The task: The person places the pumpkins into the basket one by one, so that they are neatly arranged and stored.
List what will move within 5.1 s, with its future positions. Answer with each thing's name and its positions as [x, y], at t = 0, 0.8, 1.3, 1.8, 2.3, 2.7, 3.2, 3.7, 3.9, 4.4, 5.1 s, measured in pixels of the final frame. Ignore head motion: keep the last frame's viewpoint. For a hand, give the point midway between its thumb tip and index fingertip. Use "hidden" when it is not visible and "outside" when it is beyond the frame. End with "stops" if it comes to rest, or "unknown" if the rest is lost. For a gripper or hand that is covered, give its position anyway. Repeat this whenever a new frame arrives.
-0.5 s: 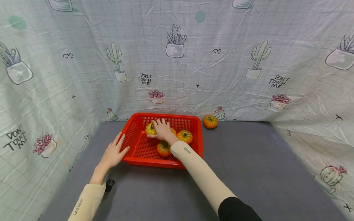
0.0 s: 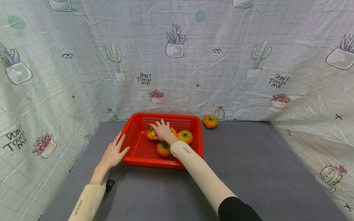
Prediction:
right hand: [148, 131] [151, 133] [152, 133] [156, 128] [171, 127] [189, 130] [204, 131] [213, 134] [216, 133] [218, 129] [214, 123]

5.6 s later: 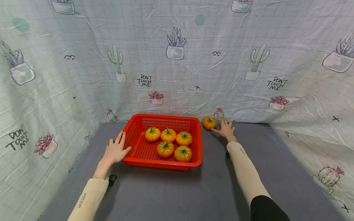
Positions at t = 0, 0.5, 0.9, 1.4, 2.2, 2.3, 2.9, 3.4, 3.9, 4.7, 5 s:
small orange-yellow pumpkin: [209, 123] [209, 123] [209, 123] [209, 124] [210, 125] [209, 125] [209, 126] [208, 129] [211, 126] [199, 125] [193, 126]
right hand: [215, 123] [209, 121] [209, 123] [209, 124] [209, 125] [208, 125] [207, 126] [206, 130] [209, 127] [196, 126] [190, 127]

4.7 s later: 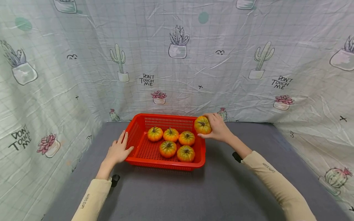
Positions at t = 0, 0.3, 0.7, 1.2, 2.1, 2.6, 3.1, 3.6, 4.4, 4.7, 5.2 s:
small orange-yellow pumpkin: [203, 125] [197, 127] [191, 129] [181, 128] [161, 121] [153, 132] [151, 137] [152, 141] [151, 145] stops
right hand: [200, 126] [193, 127] [188, 129] [178, 129] [157, 122] [149, 133] [146, 138] [147, 142] [146, 146] stops

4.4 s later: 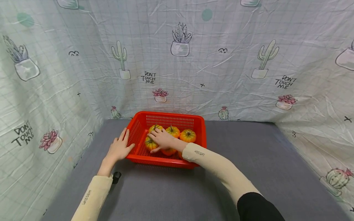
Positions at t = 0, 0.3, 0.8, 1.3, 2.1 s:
right hand: [147, 144] [147, 144] [148, 144] [150, 141] [165, 143]

